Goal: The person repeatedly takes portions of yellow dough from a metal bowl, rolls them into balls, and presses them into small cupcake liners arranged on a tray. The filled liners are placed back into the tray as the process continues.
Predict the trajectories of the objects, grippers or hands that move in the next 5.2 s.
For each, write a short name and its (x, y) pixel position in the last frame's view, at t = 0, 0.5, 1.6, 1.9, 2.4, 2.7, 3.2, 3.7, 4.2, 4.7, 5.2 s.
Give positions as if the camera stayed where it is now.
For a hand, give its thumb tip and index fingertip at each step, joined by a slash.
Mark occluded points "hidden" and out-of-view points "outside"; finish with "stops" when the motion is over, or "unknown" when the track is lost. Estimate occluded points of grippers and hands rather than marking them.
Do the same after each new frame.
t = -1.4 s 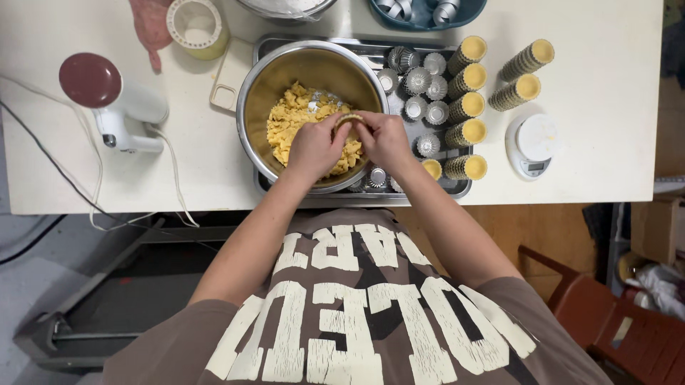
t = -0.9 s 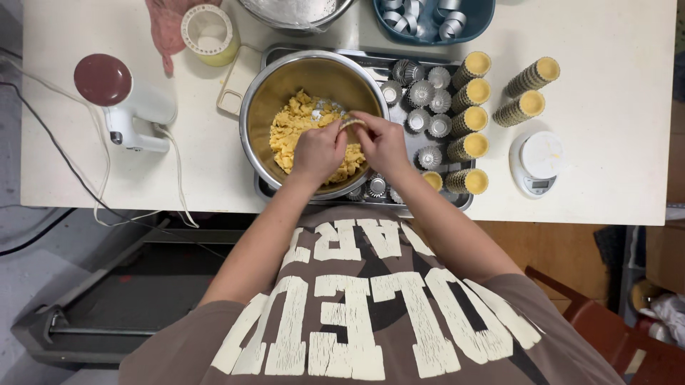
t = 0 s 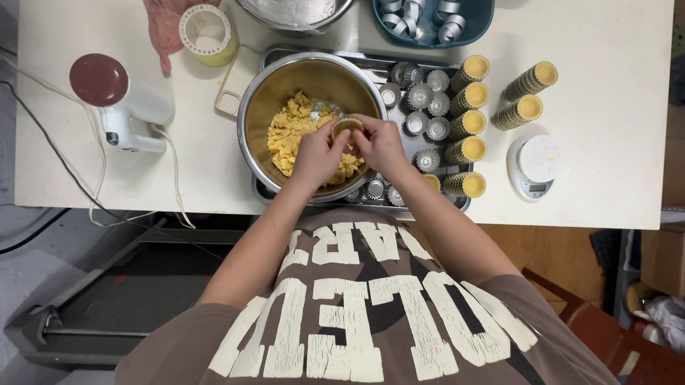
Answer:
dough-lined fluted metal tart mold: (347, 129) (351, 134) (346, 155) (349, 150) (355, 147) (351, 152) (355, 147) (351, 152) (351, 154) (351, 161) (361, 156)
left hand: (345, 136)/(344, 129) (345, 127)/(344, 123) (333, 133)/(329, 130) (338, 133)/(330, 146) (331, 132)/(331, 134) (342, 135)/(338, 149) (346, 135)/(334, 143) (336, 132)/(330, 131) (336, 134)/(339, 133) (346, 137)/(362, 132) (356, 131)/(369, 124)
right hand: (350, 130)/(343, 119) (351, 138)/(345, 130) (348, 148)/(340, 140) (349, 143)/(348, 134) (352, 148)/(355, 134) (351, 146)/(347, 142) (347, 147)/(350, 137) (353, 148)/(353, 138) (351, 145)/(350, 143) (350, 151)/(348, 143) (362, 149)/(360, 142)

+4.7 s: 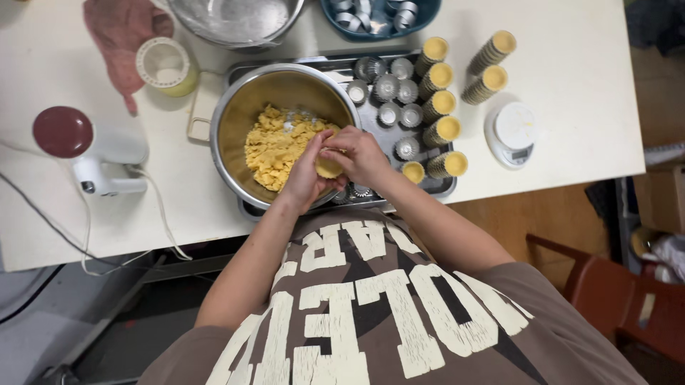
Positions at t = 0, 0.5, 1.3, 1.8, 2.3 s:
left hand: (319, 141)/(335, 133) (326, 133)/(340, 123) (329, 134)/(345, 133) (330, 138)/(344, 130) (337, 130)/(348, 121)
right hand: (325, 154)/(322, 146) (335, 150)/(332, 143) (324, 148)/(324, 144) (332, 148)/(332, 147) (335, 144)/(333, 141)

